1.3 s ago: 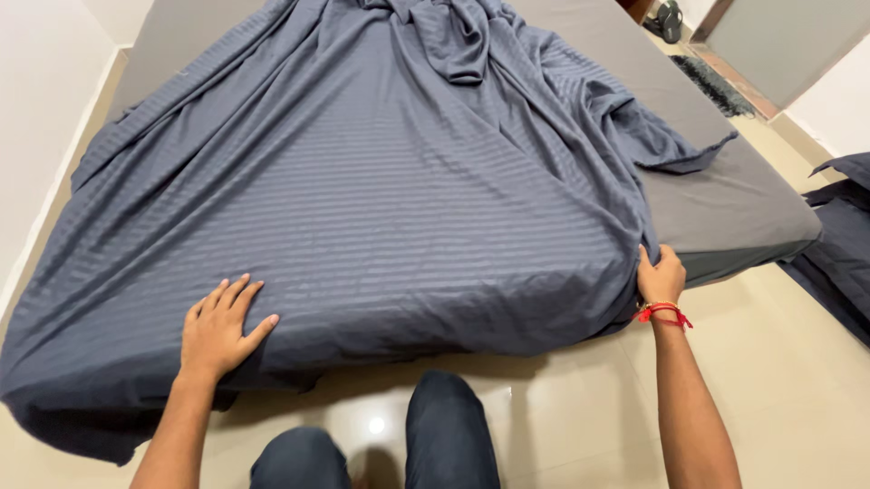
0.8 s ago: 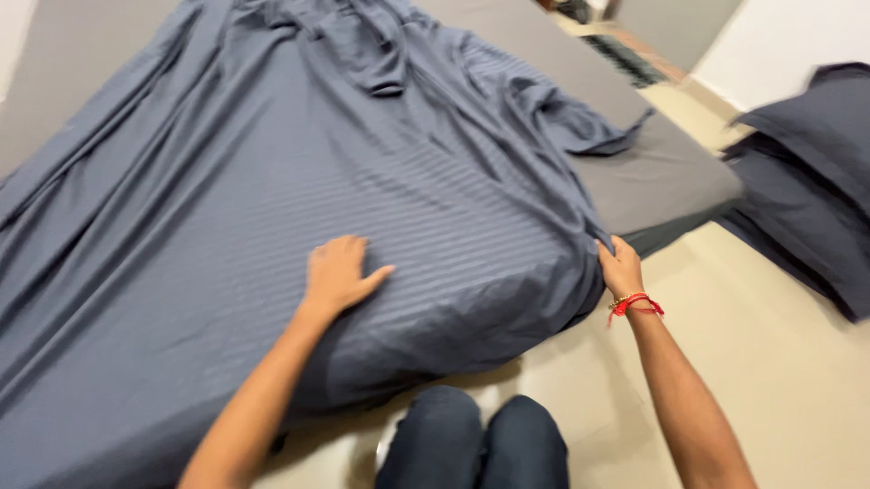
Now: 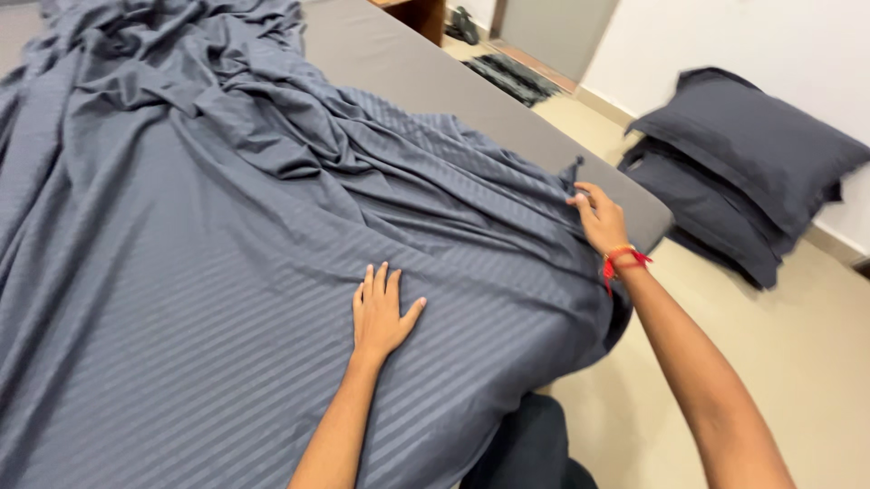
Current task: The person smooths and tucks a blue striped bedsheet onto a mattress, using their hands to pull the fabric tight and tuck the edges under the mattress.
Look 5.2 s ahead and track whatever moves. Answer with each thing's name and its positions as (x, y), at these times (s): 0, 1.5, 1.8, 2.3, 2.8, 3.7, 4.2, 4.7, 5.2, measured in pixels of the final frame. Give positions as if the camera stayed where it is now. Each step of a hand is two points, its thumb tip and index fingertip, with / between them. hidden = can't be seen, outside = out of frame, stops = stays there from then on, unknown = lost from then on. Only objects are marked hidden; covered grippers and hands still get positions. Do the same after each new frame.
blue striped bedsheet: (285, 251) (347, 224) (353, 229) (337, 232) (336, 226) (401, 171) (395, 163) (404, 158) (421, 165)
left hand: (422, 301)/(395, 270) (434, 300)/(403, 263) (435, 300)/(404, 263) (432, 299)/(401, 261) (431, 301)/(403, 265) (515, 209)/(491, 183) stops
right hand: (581, 197)/(579, 186) (686, 211)/(700, 221) (718, 227)/(726, 236) (531, 178)/(542, 178) (529, 170)/(541, 161) (603, 117)/(604, 117) (571, 110)/(582, 104) (614, 154)/(620, 157) (658, 207)/(674, 200)

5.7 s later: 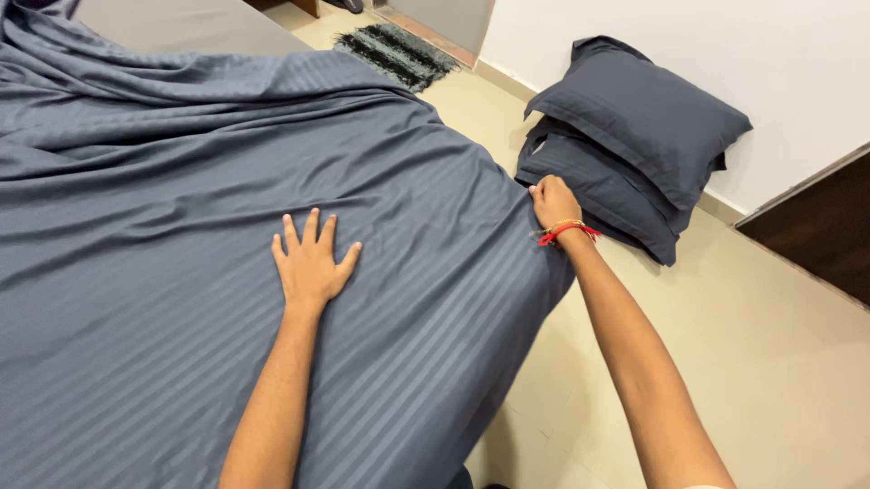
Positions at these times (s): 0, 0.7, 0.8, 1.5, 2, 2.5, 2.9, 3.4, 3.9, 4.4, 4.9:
blue striped bedsheet: (258, 238) (257, 232) (258, 232) (117, 289) (108, 279) (105, 257) (110, 268) (87, 283) (127, 269) (108, 360) (49, 488)
left hand: (357, 247)/(330, 216) (291, 224)/(282, 226) (294, 223)/(286, 226) (286, 299)/(250, 269) (230, 275)/(222, 272) (228, 261)/(209, 253) (208, 259)/(204, 258) (213, 249)/(200, 252) (237, 255)/(197, 243) (284, 331)/(255, 287) outside
right hand: (531, 188)/(540, 191) (568, 223)/(569, 224) (564, 226)/(564, 227) (509, 214)/(526, 196) (431, 191)/(440, 181) (438, 154)/(447, 157) (329, 261)/(324, 220) (368, 391)/(371, 320) (389, 354)/(394, 308) (405, 343)/(398, 307) (400, 336)/(399, 299)

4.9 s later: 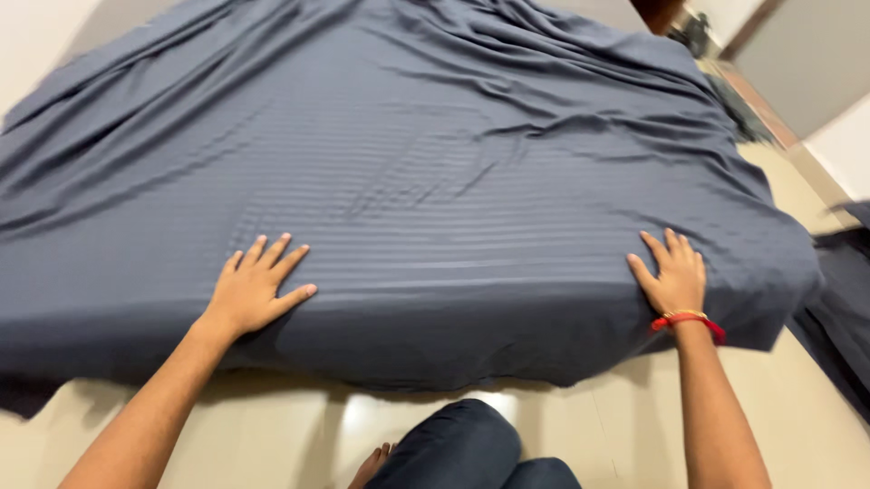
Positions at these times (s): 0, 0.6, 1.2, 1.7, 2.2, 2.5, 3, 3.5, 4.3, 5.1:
blue striped bedsheet: (415, 190) (377, 190) (251, 166) (208, 125) (210, 54) (203, 43) (176, 29) (129, 11) (252, 55) (253, 51)
left hand: (311, 291)/(302, 246) (318, 299)/(299, 253) (36, 289)/(3, 263) outside outside (21, 125)/(1, 131) (26, 119)/(10, 115) (27, 121)/(14, 122) (46, 191)/(50, 202) (74, 98)/(72, 99)
right hand: (630, 259)/(646, 233) (602, 250)/(626, 236) (262, 292)/(275, 244) (91, 242)/(106, 198) (61, 157)/(60, 123) (74, 125)/(73, 102) (106, 65)/(93, 50) (39, 65)/(52, 37) (140, 117)/(173, 99) (169, 124)/(203, 93)

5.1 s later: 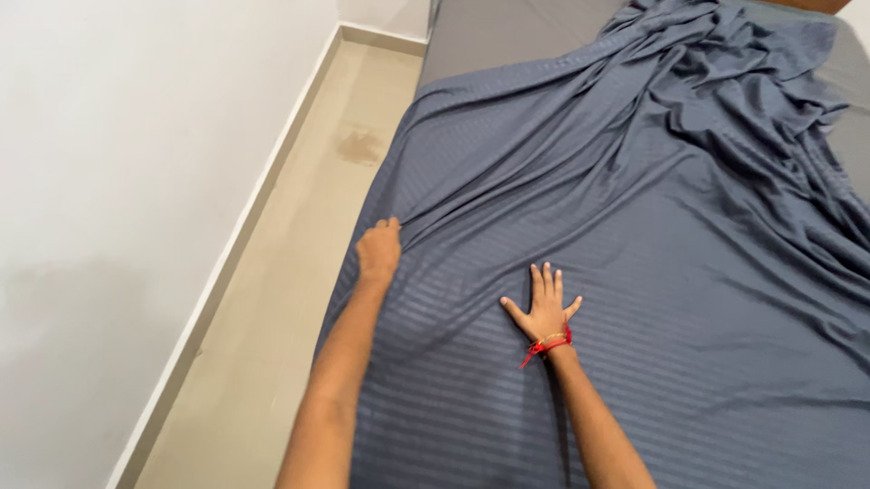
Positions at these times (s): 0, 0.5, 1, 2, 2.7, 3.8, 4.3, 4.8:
blue striped bedsheet: (612, 244) (629, 235) (611, 223) (624, 376) (679, 472) (668, 454) (658, 458) outside
left hand: (394, 227)/(389, 223) (383, 199)/(380, 204) (359, 263)/(350, 271) outside outside outside outside outside
right hand: (500, 301)/(534, 266) (508, 298)/(537, 264) (506, 293)/(534, 260) outside outside outside outside outside

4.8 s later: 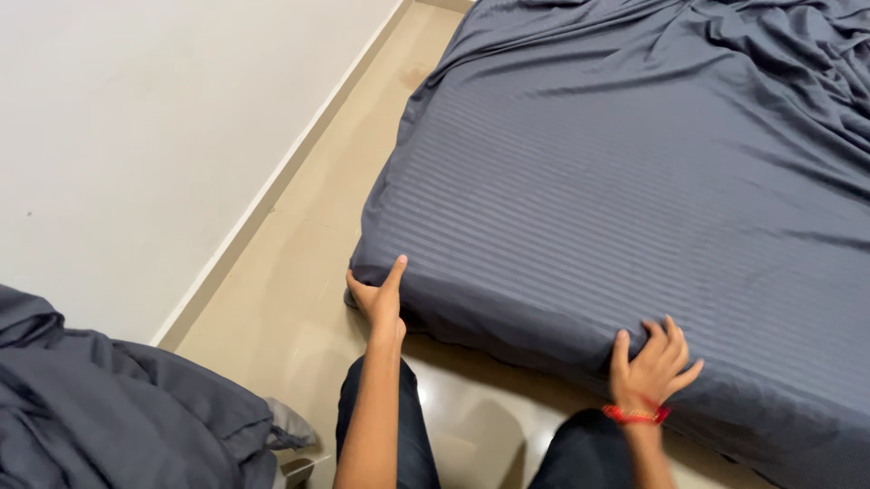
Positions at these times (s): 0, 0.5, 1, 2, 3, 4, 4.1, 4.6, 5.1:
blue striped bedsheet: (639, 190) (609, 183) (595, 193) (596, 181) (608, 189) (652, 209) (651, 210) (640, 218) (663, 226)
left hand: (404, 259)/(349, 270) (398, 260)/(351, 265) (379, 231)/(353, 244) (363, 266)/(335, 263) (366, 274)/(397, 257) (422, 314)/(423, 311) (425, 314)/(426, 307) (426, 326)/(408, 311) (399, 294)/(388, 278)
right hand: (617, 336)/(650, 325) (480, 356)/(450, 353) (409, 328)/(363, 320) (468, 302)/(440, 282) (495, 316)/(438, 307) (571, 362)/(522, 336) (573, 350)/(522, 321) (552, 346)/(526, 334) (545, 357)/(518, 346)

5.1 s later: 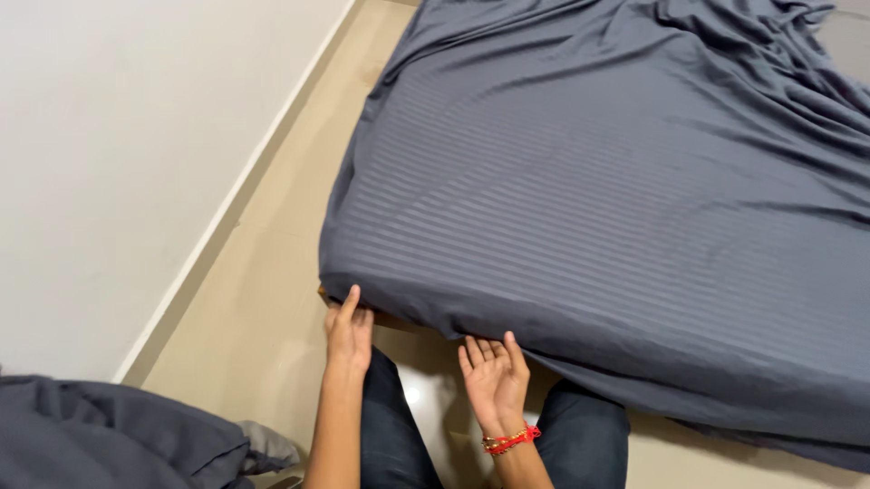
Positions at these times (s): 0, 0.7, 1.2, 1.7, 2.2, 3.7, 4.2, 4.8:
blue striped bedsheet: (605, 190) (556, 186) (561, 188) (570, 187) (570, 183) (645, 219) (641, 219) (634, 213)
left hand: (355, 291)/(344, 276) (315, 293)/(315, 292) (310, 291)/(310, 287) (315, 295)/(313, 287) (299, 284)/(296, 274) (497, 350)/(479, 337) (499, 340)/(489, 332) (481, 321)/(481, 328)
right hand: (508, 333)/(482, 326) (484, 344)/(479, 344) (475, 340)/(469, 345) (461, 338)/(461, 337) (461, 335)/(461, 338) (617, 379)/(573, 360) (621, 337)/(582, 313) (622, 342)/(584, 327)

